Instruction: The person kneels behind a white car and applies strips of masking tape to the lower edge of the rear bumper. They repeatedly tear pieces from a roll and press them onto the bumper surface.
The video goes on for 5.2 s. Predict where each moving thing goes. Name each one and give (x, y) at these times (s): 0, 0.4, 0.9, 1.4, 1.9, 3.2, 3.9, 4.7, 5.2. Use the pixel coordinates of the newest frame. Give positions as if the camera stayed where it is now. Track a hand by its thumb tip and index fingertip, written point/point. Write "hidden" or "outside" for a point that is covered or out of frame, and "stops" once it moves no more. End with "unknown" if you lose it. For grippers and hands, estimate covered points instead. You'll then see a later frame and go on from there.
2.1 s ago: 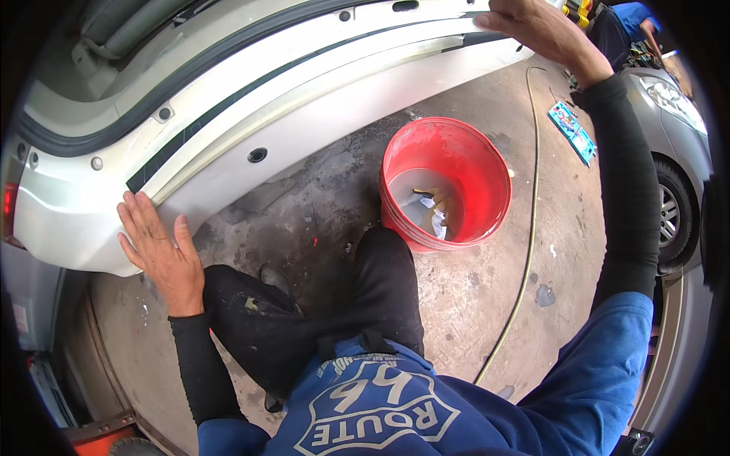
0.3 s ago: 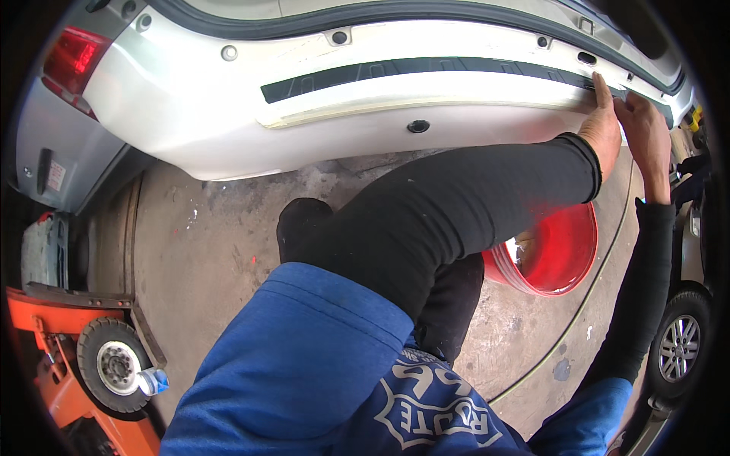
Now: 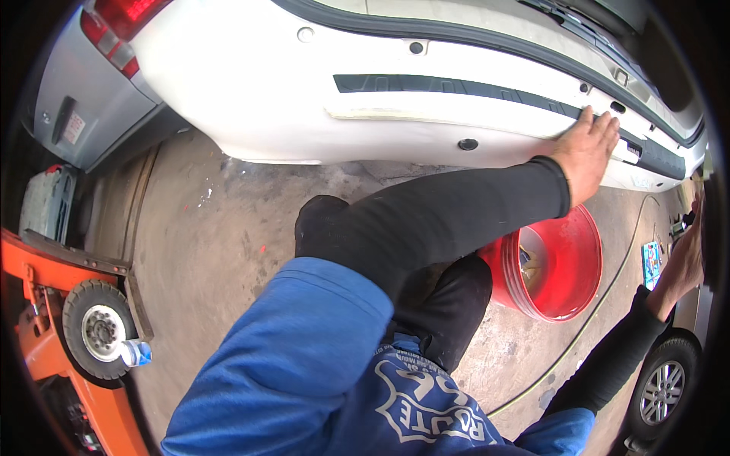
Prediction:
roll of masking tape: hidden (541, 171) (475, 144) (603, 109) (579, 99) (581, 108) (608, 92) (583, 117) (585, 114)
left hand: (599, 170)/(611, 131) (363, 125)/(339, 65) (425, 153)/(416, 136) (328, 61)/(316, 71) (327, 70)/(309, 75) (364, 121)/(338, 68) (351, 118)/(338, 69) (366, 120)/(347, 72) (474, 137)/(461, 80)

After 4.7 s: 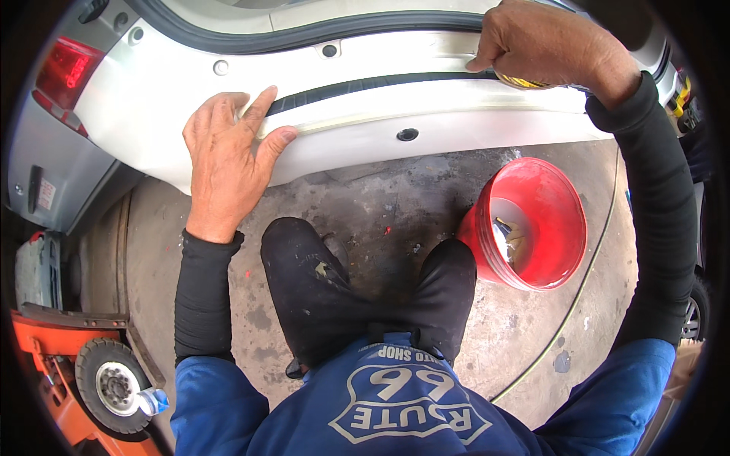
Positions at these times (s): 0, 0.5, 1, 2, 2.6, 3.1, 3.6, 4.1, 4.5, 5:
roll of masking tape: (525, 76) (528, 73) (572, 80) (615, 93) (625, 102) (648, 155) (590, 182) (454, 177) (437, 181) (430, 176)
left hand: (296, 136)/(269, 93) (409, 126)/(383, 70) (470, 117)/(451, 63) (566, 127)/(569, 82) (614, 119)/(615, 97) (609, 121)/(611, 99) (329, 140)/(298, 76) (436, 219)/(438, 166) (403, 207)/(402, 197) (388, 202)/(380, 190)
right hand: (502, 62)/(486, 68) (499, 63)/(493, 67) (631, 70)/(637, 79) (594, 83)/(610, 76) (607, 83)/(609, 80) (654, 151)/(646, 150) (589, 197)/(583, 186) (431, 235)/(430, 211) (422, 232)/(419, 207) (425, 226)/(413, 202)

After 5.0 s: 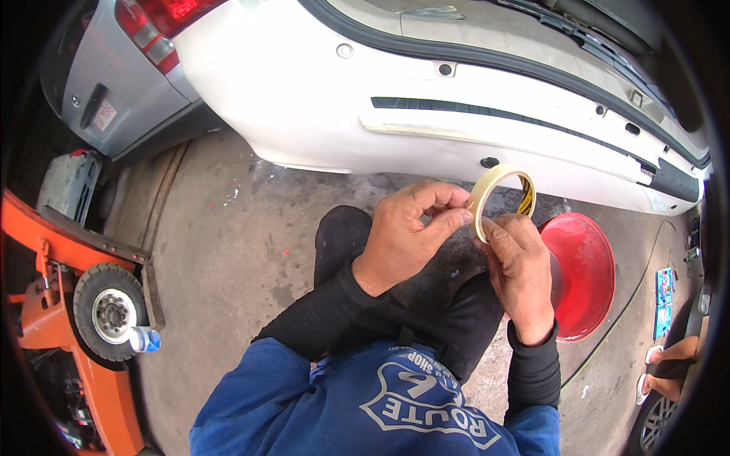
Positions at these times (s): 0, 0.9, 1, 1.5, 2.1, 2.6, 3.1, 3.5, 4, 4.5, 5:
roll of masking tape: (503, 203) (604, 178) (611, 147) (599, 141) (585, 134) (655, 158) (697, 182) (683, 179) (668, 177) (670, 180) (635, 247)
left hand: (463, 215)/(459, 202) (362, 92)/(353, 99) (369, 95)/(356, 103) (356, 93)/(332, 103) (393, 140)/(374, 92) (475, 154)/(465, 100) (536, 163)/(542, 116) (540, 174)/(559, 126) (632, 196)/(643, 156) (652, 188)/(656, 161) (579, 176)/(587, 127)
right hand: (485, 246)/(482, 222) (590, 157)/(606, 183) (598, 113)/(621, 136) (578, 103)/(601, 109) (576, 115)/(588, 102) (564, 107)/(574, 96) unknown

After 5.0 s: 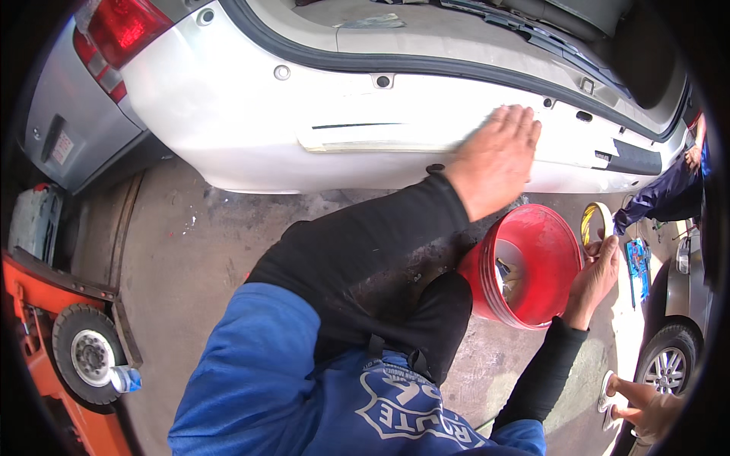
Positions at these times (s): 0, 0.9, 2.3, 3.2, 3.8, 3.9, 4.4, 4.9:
roll of masking tape: (597, 229) (427, 233) (511, 118) hidden hidden hidden (621, 236) (547, 276)
left hand: (531, 169)/(535, 121) (373, 198)/(368, 197) (417, 170)/(409, 106) (485, 178)/(506, 122) (592, 175)/(605, 144) (596, 169)/(607, 143) (594, 182)/(607, 143) (315, 175)/(314, 154)
right hand: (612, 233)/(600, 230) (428, 259)/(409, 198) (488, 95)/(476, 102) (614, 149)/(624, 154) (605, 147)/(617, 147) (604, 149)/(614, 146) (604, 239)/(609, 238) (540, 277)/(535, 283)

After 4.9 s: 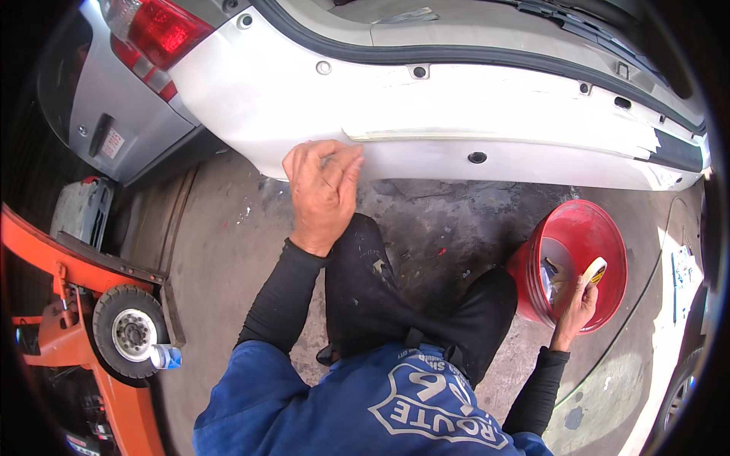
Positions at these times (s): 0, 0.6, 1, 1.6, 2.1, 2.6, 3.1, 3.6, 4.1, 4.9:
roll of masking tape: (592, 277) (587, 278) (587, 275) (584, 274) (584, 275) (583, 273) (582, 273) stops
left hand: (361, 163)/(359, 142) (380, 173)/(372, 135) (348, 163)/(332, 119) (339, 164)/(325, 122) (335, 151)/(325, 114) (320, 142)/(313, 117) (326, 145)/(309, 112) (330, 165)/(327, 185) (361, 140)/(358, 181) (365, 243)/(331, 222)
right hand: (584, 278)/(580, 283) (576, 280)/(575, 285) (575, 279)/(575, 285) (573, 279)/(573, 284) (572, 279)/(572, 284) (570, 279)/(571, 284) (569, 280)/(570, 284) stops

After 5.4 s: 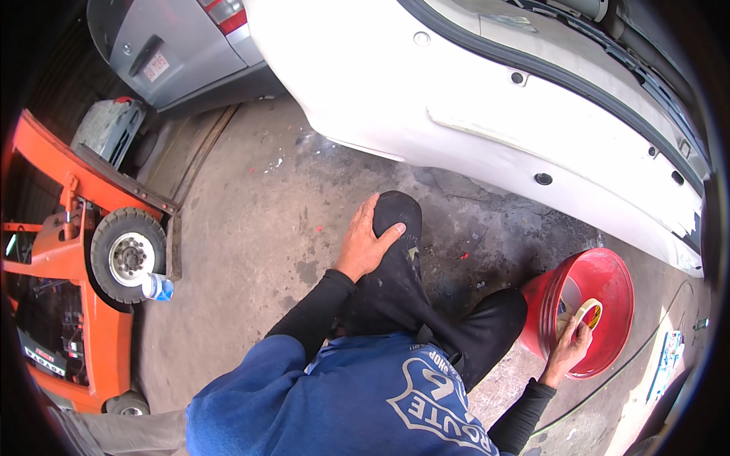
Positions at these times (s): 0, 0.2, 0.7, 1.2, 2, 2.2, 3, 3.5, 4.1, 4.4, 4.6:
left hand: (400, 227)/(372, 196) (396, 219)/(363, 188) (443, 149)/(393, 114) (405, 203)/(405, 187) (359, 87)/(302, 105) (355, 85)/(288, 102) (407, 208)/(392, 191) (368, 149)/(333, 117) (333, 40)/(281, 20) (333, 38)/(286, 17) (320, 29)/(287, 6)

